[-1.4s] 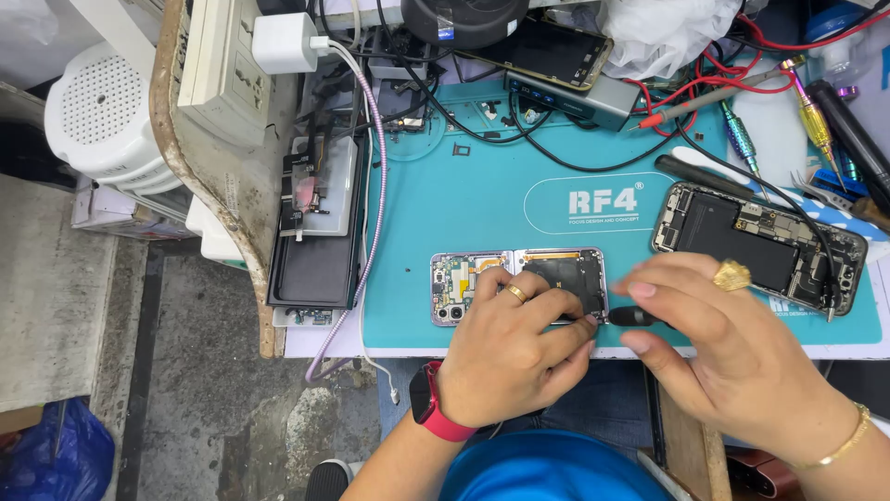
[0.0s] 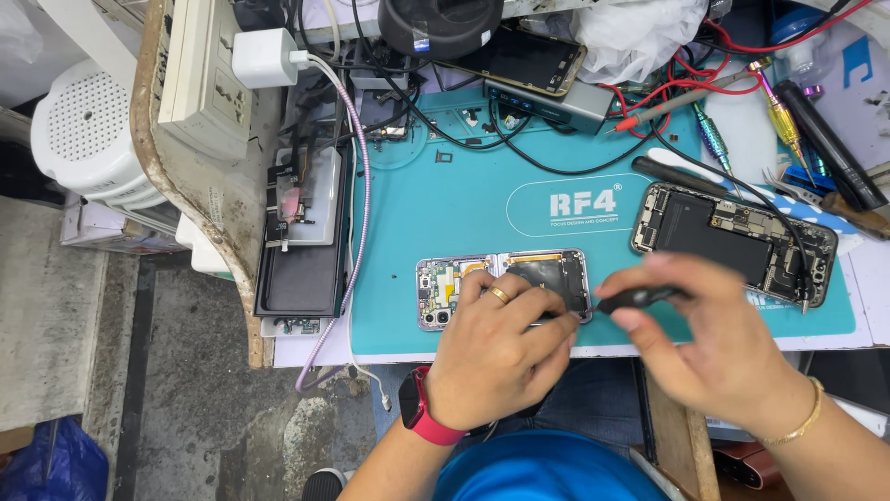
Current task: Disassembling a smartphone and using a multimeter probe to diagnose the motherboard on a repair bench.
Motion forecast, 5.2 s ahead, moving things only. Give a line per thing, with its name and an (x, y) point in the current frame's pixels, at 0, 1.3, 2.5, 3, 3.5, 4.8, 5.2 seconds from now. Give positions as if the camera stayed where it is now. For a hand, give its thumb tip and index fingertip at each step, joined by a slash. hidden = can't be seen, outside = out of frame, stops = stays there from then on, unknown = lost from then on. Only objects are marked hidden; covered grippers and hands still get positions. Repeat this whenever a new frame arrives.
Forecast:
dark grey precision screwdriver: (640, 296) (687, 253) (643, 274) (652, 270) (647, 273) (664, 280) (657, 279)
left hand: (573, 331)/(574, 324) (540, 281)/(555, 273) (551, 287)/(555, 286) (550, 287)/(549, 285) (550, 287)/(549, 287) (595, 336)/(590, 297) (594, 335)/(590, 295)
right hand: (628, 320)/(643, 265) (665, 263)/(726, 219) (650, 284)/(678, 263) (660, 275)/(690, 259) (654, 279)/(685, 259) (659, 287)/(705, 245) (650, 289)/(688, 241)

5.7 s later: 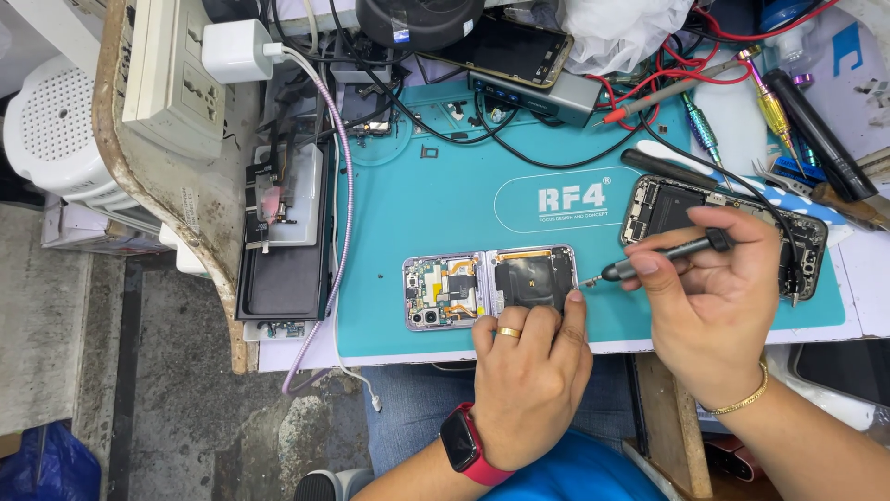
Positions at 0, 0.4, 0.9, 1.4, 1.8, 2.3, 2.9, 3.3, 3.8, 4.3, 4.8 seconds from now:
dark grey precision screwdriver: (658, 257) (652, 263) (650, 266) (649, 265) (650, 263) (653, 262) (648, 264) (653, 263) (657, 264) (671, 259) (676, 255)
left hand: (581, 333)/(579, 293) (580, 329)/(580, 294) (581, 331)/(578, 293) (583, 331)/(578, 292) (583, 332)/(578, 293) (580, 331)/(579, 293) (582, 330)/(579, 293) (581, 330)/(579, 293) (582, 331)/(578, 293) (542, 300)/(562, 287) (539, 292)/(559, 287)
right hand: (641, 251)/(696, 219) (638, 250)/(690, 236) (637, 249)/(686, 236) (635, 250)/(684, 237) (636, 247)/(683, 235) (640, 244)/(687, 234) (636, 246)/(682, 236) (640, 247)/(689, 236) (647, 247)/(696, 237) (663, 237)/(716, 232) (670, 232)/(720, 228)

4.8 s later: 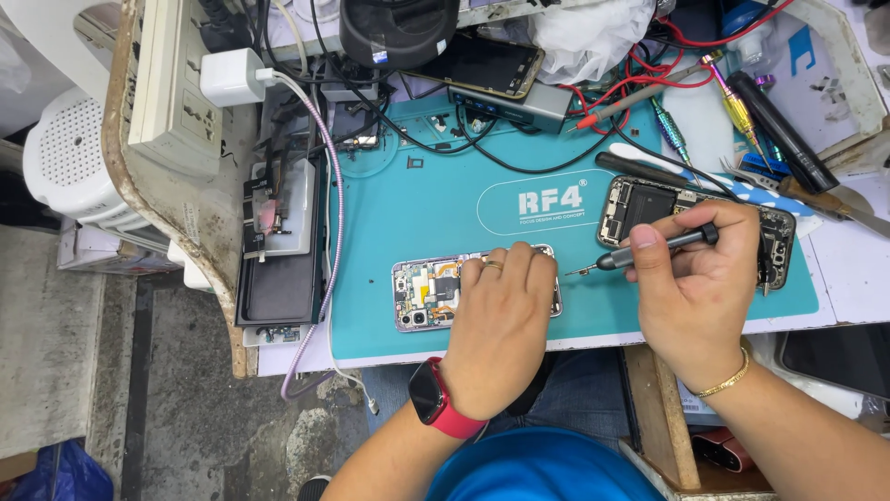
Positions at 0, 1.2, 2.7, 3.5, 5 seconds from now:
dark grey precision screwdriver: (648, 249) (652, 247) (629, 260) (602, 277) (633, 258)
left hand: (521, 290)/(540, 285) (541, 280)/(544, 284) (521, 280)/(528, 277) (523, 285)/(527, 257) (567, 328)/(562, 293)
right hand: (642, 228)/(687, 222) (650, 223)/(692, 218) (624, 251)/(664, 237) (607, 283)/(632, 268) (639, 257)/(679, 231)

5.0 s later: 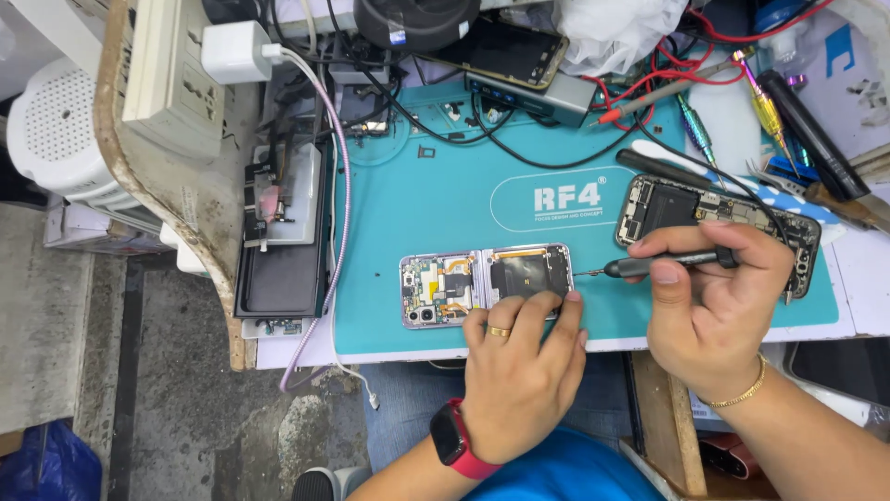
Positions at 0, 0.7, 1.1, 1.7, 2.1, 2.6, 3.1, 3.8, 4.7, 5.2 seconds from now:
dark grey precision screwdriver: (658, 263) (641, 273) (638, 273) (601, 271) (586, 278) (595, 274) (597, 273) (596, 278) (595, 282) (688, 228)
left hand: (583, 332)/(578, 295) (581, 340)/(576, 290) (584, 341)/(575, 290) (582, 341)/(575, 298) (581, 337)/(574, 296) (575, 332)/(569, 295) (573, 328)/(569, 296) (573, 329)/(568, 295) (575, 334)/(569, 300) (547, 248)/(551, 248)
right hand: (664, 262)/(710, 237) (643, 277)/(674, 245) (638, 279)/(663, 243) (582, 300)/(603, 249) (598, 299)/(579, 263) (599, 293)/(591, 258) (588, 294)/(604, 253) (594, 293)/(602, 261) (584, 298)/(594, 269) (672, 232)/(734, 198)

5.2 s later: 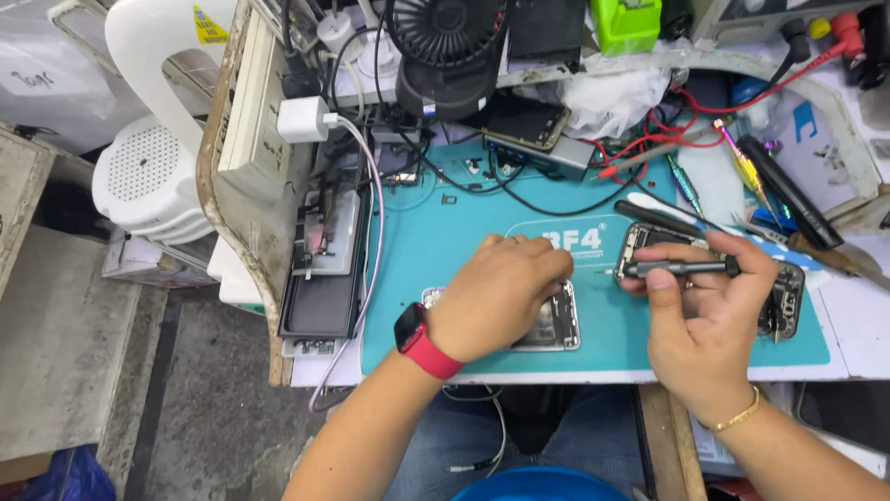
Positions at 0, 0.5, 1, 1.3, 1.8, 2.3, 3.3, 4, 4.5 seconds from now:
dark grey precision screwdriver: (672, 269) (672, 268) (668, 271) (657, 285) (641, 294) (629, 295) (624, 291) (629, 279) (642, 270)
left hand: (552, 285)/(555, 285) (546, 280)/(563, 284) (525, 255)/(526, 261) (536, 276)/(560, 255) (534, 279)/(564, 254) (535, 284)/(567, 257) (542, 285)/(570, 257) (546, 273)/(553, 262) (541, 305)/(563, 302)
right hand: (658, 272)/(709, 244) (657, 274)/(705, 248) (652, 275)/(704, 248) (648, 294)/(694, 273) (635, 308)/(675, 296) (631, 311)/(657, 298) (629, 307)/(652, 295) (630, 288)/(659, 256) (645, 278)/(675, 248)

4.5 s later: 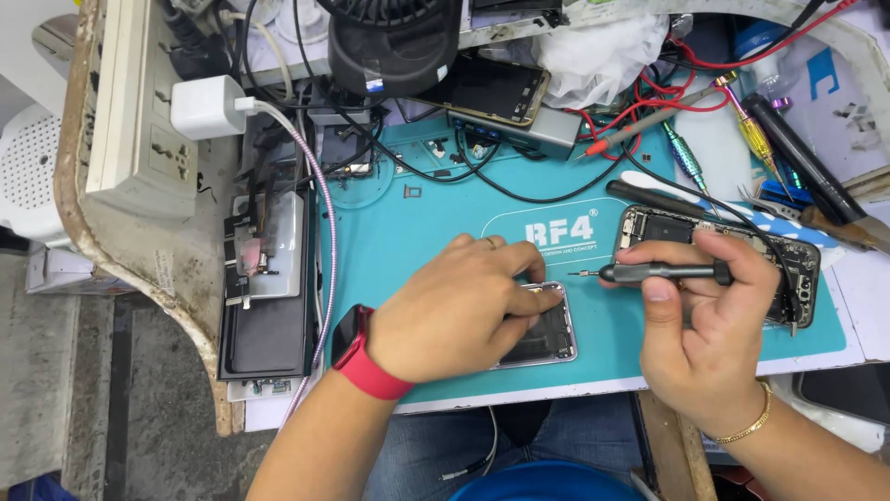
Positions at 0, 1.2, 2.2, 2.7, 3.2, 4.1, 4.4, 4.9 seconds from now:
dark grey precision screwdriver: (655, 273) (577, 287) (579, 278) (580, 277) (578, 276) (572, 349) (577, 360) (581, 348)
opened lilac flip phone: (489, 327) (489, 327) (489, 327) (489, 327) (489, 327) (484, 328) (488, 329) (529, 286)
left hand: (535, 316)/(560, 307) (512, 292)/(540, 278) (444, 190)/(450, 168) (447, 193)/(450, 173) (449, 191)/(453, 173) (429, 177)/(434, 161) stops
right hand: (659, 281)/(696, 246) (599, 305)/(574, 264) (585, 295)/(570, 250) (575, 293)/(577, 244) (573, 293)/(577, 243) (550, 362)/(580, 339) (546, 373)/(581, 342) (540, 338)/(602, 335)

